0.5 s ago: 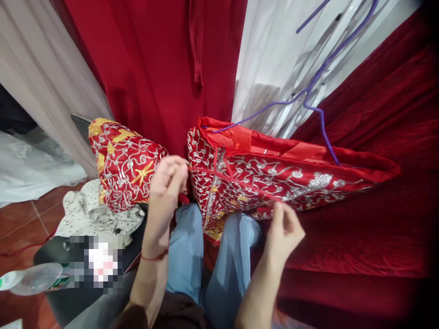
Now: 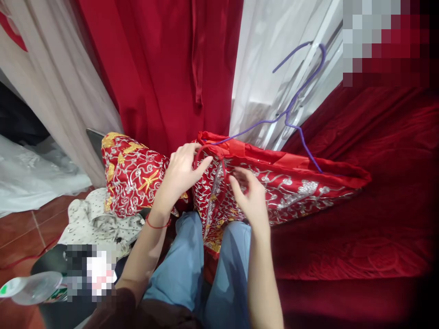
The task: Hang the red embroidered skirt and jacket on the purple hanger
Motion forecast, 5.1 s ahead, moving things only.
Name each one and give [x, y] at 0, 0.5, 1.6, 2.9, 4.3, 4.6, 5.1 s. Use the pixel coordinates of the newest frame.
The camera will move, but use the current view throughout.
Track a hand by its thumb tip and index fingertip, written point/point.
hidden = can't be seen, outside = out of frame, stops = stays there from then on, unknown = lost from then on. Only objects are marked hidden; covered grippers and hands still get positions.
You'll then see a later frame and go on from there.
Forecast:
red embroidered skirt: [268, 190] [263, 191] [256, 205] [270, 194] [250, 200] [243, 195] [243, 201]
left hand: [209, 160]/[204, 154] [222, 157]/[218, 163] [204, 149]/[206, 152] [219, 165]/[218, 168] [199, 143]/[200, 143] [206, 148]/[212, 140] [205, 133]/[203, 135]
right hand: [232, 177]/[233, 171] [221, 163]/[219, 166] [223, 178]/[219, 178] [228, 165]/[225, 161] [254, 171]/[254, 170] [307, 182]/[316, 176] [332, 171]/[337, 180]

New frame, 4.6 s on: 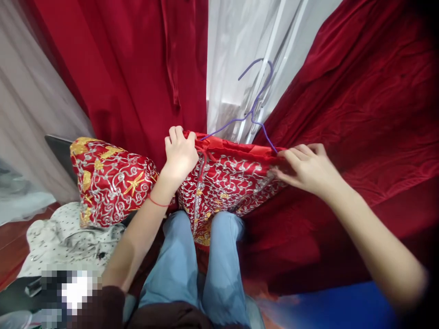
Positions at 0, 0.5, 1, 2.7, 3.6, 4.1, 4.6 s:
red embroidered skirt: [226, 185] [227, 189] [226, 197] [274, 184] [237, 211] [225, 213] [225, 213]
red and gold embroidered jacket: [110, 183] [110, 183] [110, 183] [208, 215] [164, 193] [195, 144] [228, 134]
left hand: [190, 146]/[194, 138] [187, 132]/[185, 134] [175, 171]/[170, 150] [193, 172]/[189, 174] [162, 133]/[156, 134] [208, 149]/[210, 145] unknown
right hand: [273, 167]/[278, 161] [288, 156]/[292, 162] [278, 152]/[288, 154] [221, 148]/[221, 154] [187, 158]/[192, 157] [268, 127]/[254, 131] [257, 136]/[266, 143]

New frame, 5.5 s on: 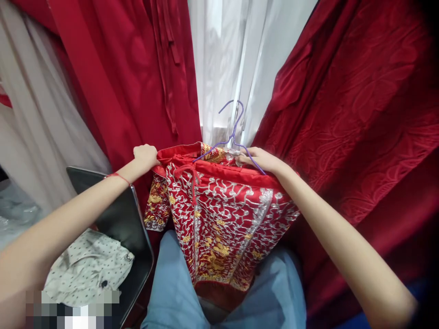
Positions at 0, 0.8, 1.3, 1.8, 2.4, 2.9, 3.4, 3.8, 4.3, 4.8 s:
red embroidered skirt: [223, 219] [223, 219] [223, 219] [223, 219] [223, 219] [223, 219] [234, 230] [231, 231] [238, 228] [235, 234]
red and gold embroidered jacket: [171, 169] [164, 169] [162, 168] [160, 170] [162, 171] [184, 164] [192, 176] [270, 168] [201, 174] [201, 178]
left hand: [161, 161]/[151, 157] [144, 146]/[143, 143] [138, 146]/[139, 143] [138, 152]/[142, 150] [145, 149]/[147, 144] [170, 166]/[162, 167] [254, 151]/[252, 151] [247, 156]/[247, 150] [246, 154]/[243, 155] [252, 157]/[248, 156]
right hand: [234, 159]/[239, 164] [241, 167]/[245, 168] [244, 172]/[245, 172] [246, 174]/[246, 175] [251, 176]/[248, 178] [264, 160]/[265, 162] [266, 162]/[265, 168] [277, 151]/[281, 164] [246, 153]/[255, 163] [264, 174]/[273, 163]

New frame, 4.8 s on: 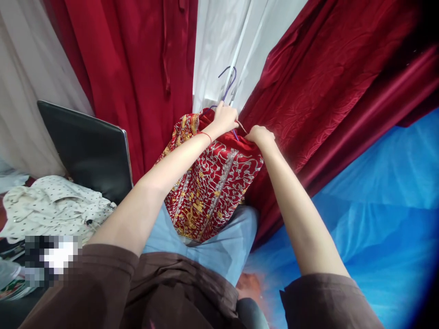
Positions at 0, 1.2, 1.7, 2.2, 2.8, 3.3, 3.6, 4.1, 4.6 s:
red embroidered skirt: [213, 187] [219, 189] [207, 186] [193, 199] stops
red and gold embroidered jacket: [192, 137] [188, 139] [200, 131] [208, 152] [210, 150] [212, 150] [212, 152] [213, 158] [209, 158]
left hand: [238, 123]/[235, 123] [241, 120]/[234, 121] [236, 125]/[232, 122] [225, 122]/[233, 115] [201, 151]/[202, 159] [204, 161]/[203, 165] [190, 191]/[188, 194] [184, 194]/[182, 193] [189, 198]/[188, 197]
right hand: [244, 138]/[252, 133] [266, 139]/[267, 141] [243, 149]/[241, 153] [215, 158]/[215, 161] [204, 156]/[199, 163] [205, 167]/[207, 173] [195, 191]/[197, 192] [202, 199]/[204, 200] [197, 198]/[198, 199]

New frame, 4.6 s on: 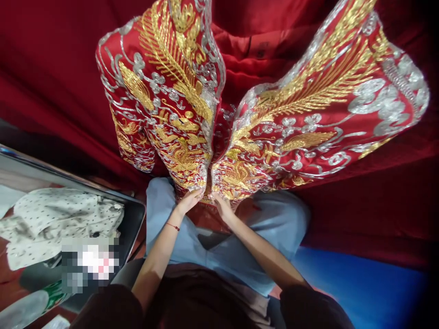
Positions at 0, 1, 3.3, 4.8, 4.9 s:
right hand: [213, 193]/[215, 191] [210, 193]/[211, 189] [205, 186]/[207, 191] [206, 184]/[205, 185] [208, 185]/[207, 186]

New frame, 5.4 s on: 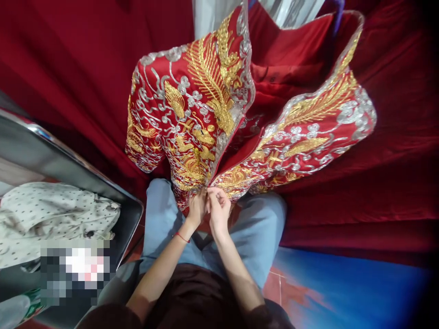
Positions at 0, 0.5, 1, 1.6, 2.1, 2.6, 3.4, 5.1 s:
red and gold embroidered jacket: [233, 137] [233, 134] [239, 130] [234, 129] [245, 137] [251, 138] [236, 140] [234, 126]
left hand: [208, 194]/[211, 191] [213, 185]/[209, 189] [220, 170]/[220, 171] [220, 169]/[218, 175] [230, 156]/[223, 158] [253, 66]/[244, 42] [172, 55]/[159, 58] [228, 145]/[233, 124]
right hand: [211, 188]/[209, 191] [229, 161]/[225, 165] [238, 151]/[231, 152] [251, 117]/[245, 134] [250, 114]/[253, 138] [262, 122]/[258, 135] [337, 118]/[360, 98] [225, 152]/[231, 128]

